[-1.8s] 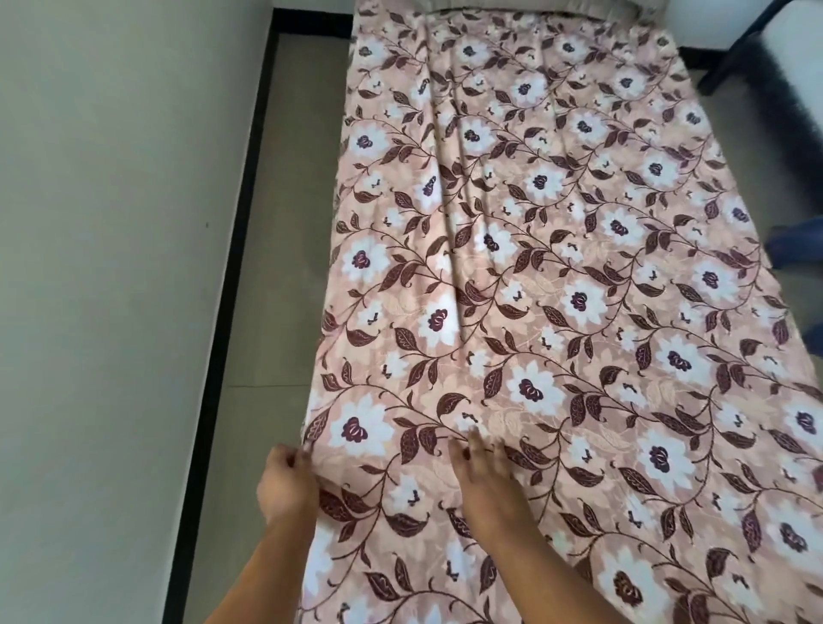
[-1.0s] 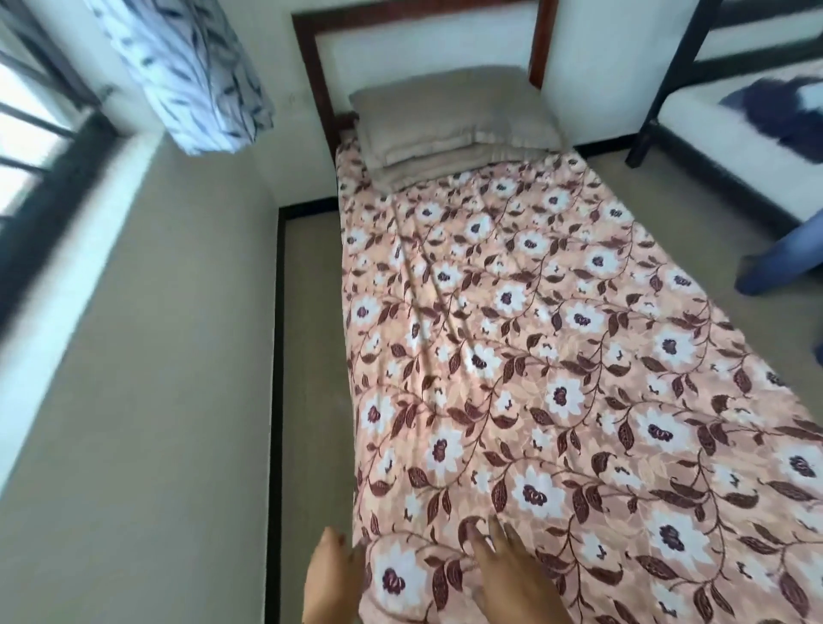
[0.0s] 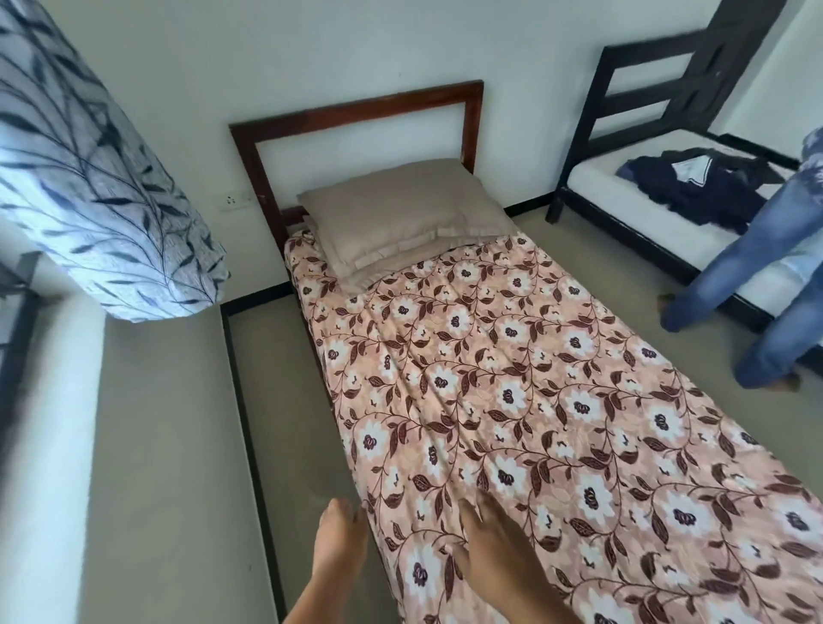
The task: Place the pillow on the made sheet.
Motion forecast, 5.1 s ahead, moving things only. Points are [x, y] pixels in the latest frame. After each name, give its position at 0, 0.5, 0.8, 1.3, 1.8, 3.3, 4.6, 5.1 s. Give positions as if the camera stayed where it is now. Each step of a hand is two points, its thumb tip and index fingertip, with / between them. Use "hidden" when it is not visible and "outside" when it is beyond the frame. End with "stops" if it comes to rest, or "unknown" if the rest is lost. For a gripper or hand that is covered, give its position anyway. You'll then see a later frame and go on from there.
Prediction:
pink floral bedsheet: [540, 450] [540, 450] [540, 450] [478, 375] [470, 372] [508, 434] [557, 490] [629, 567]
left hand: [358, 505]/[353, 522] [351, 443]/[344, 460] [341, 390]/[339, 406] [335, 395]/[337, 401] [313, 407]/[308, 410] [383, 535]/[395, 528] outside/[491, 621] outside
right hand: [451, 537]/[463, 487] [433, 481]/[449, 443] [403, 433]/[421, 413] [389, 419]/[404, 395] [376, 439]/[391, 406] [455, 588]/[450, 592] outside outside

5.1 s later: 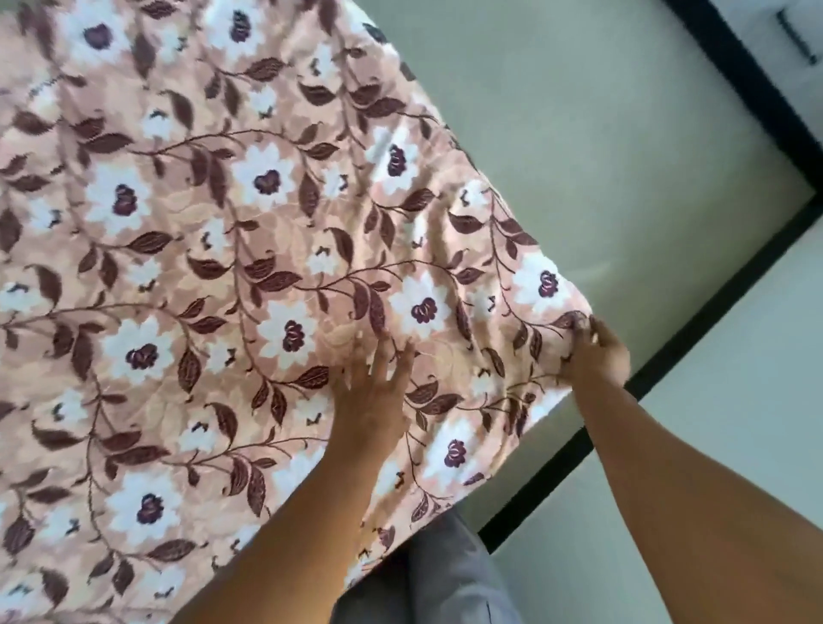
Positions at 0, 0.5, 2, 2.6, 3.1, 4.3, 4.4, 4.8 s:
pink floral bedsheet: [225, 296] [271, 282] [60, 440] stops
left hand: [410, 414]/[407, 338] [436, 433]/[438, 348] [309, 482]/[263, 406] unknown
right hand: [579, 325]/[585, 324] [628, 352]/[629, 357] [395, 373]/[409, 346] outside unknown

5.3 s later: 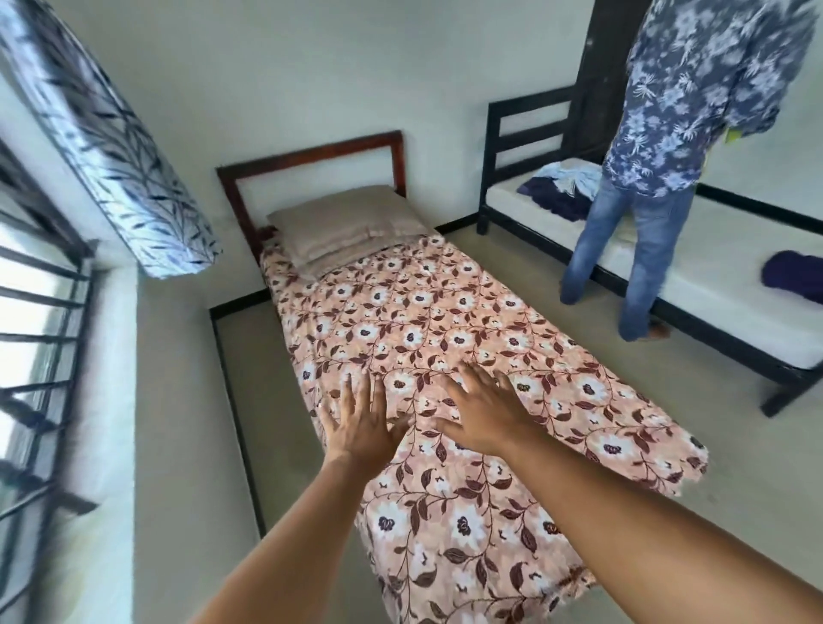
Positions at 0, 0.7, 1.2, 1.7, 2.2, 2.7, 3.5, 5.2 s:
pink floral bedsheet: [431, 373] [431, 373] [431, 373] [431, 373] [431, 373] [431, 373] [431, 373] [425, 289]
left hand: [411, 415]/[377, 378] [485, 353]/[436, 334] [576, 320]/[525, 302] [663, 323]/[610, 309] [731, 269]/[685, 265] [691, 238]/[651, 238] [550, 197]/[516, 209] [463, 260]/[468, 264]
right hand: [431, 419]/[442, 368] [516, 342]/[503, 306] [602, 313]/[574, 281] [697, 308]/[650, 285] [756, 254]/[708, 236] [716, 224]/[686, 209] [547, 188]/[531, 183] [444, 245]/[451, 244]

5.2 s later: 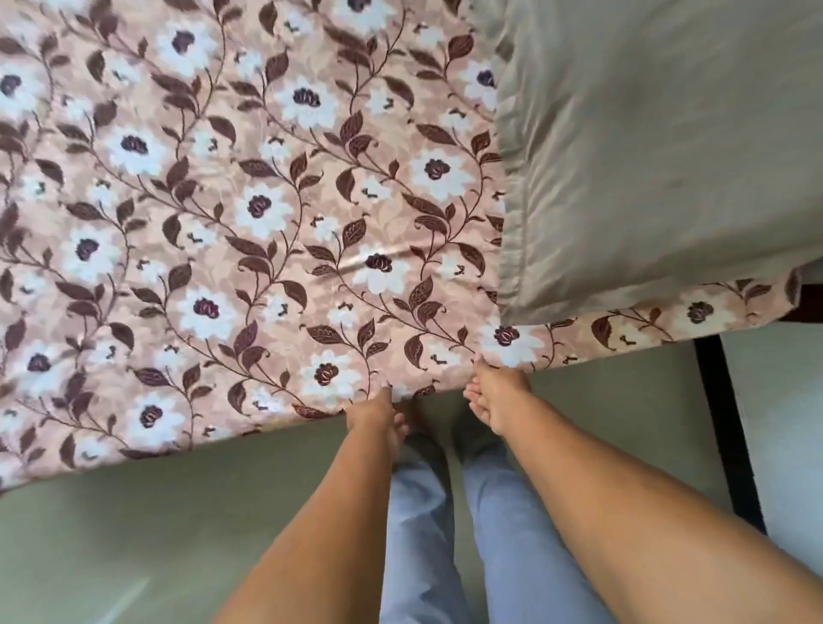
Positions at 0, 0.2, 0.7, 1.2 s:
pink floral bedsheet: [244, 219] [249, 249] [241, 239] [267, 246]
left hand: [388, 384]/[386, 397] [381, 390]/[386, 401] [376, 398]/[371, 413] [446, 404]/[420, 351]
right hand: [476, 356]/[469, 377] [477, 354]/[473, 381] [488, 365]/[507, 379] [488, 381]/[537, 337]

